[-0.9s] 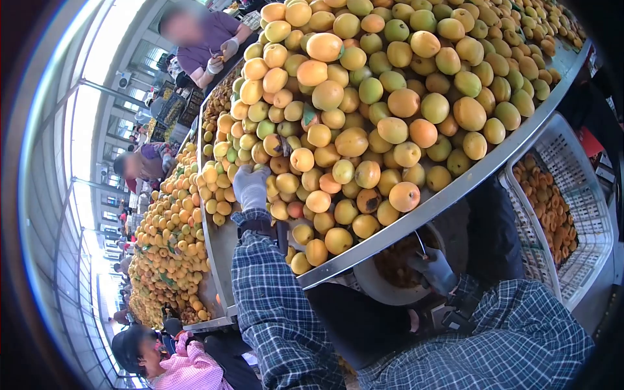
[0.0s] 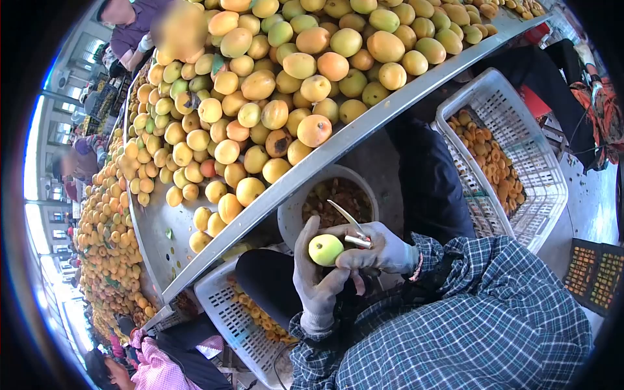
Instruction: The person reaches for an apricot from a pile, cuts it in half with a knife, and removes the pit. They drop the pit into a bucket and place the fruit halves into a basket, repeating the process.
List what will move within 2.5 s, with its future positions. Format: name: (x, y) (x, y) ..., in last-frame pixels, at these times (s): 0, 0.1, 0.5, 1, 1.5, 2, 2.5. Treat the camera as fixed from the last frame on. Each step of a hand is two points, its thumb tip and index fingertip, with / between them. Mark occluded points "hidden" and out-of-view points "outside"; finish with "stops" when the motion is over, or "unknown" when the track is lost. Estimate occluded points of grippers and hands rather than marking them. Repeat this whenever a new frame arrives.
yellow-green apricot: (326, 250) (324, 255) (329, 245) (355, 228) (325, 249) (313, 256) (320, 263)
red-handled paring knife: (355, 225) (351, 233) (346, 223) (375, 260) (340, 249) (344, 250) (345, 269)
left hand: (345, 270)/(320, 227) (338, 270)/(312, 230) (332, 259)/(317, 228) (349, 265)/(316, 226) (299, 245)/(318, 233) (278, 247)/(298, 238) (278, 263)/(325, 248)
right hand: (343, 257)/(325, 241) (339, 263)/(322, 244) (333, 247)/(323, 236) (368, 204)/(338, 243) (329, 262)/(324, 232) (342, 262)/(331, 232) (346, 283)/(333, 258)

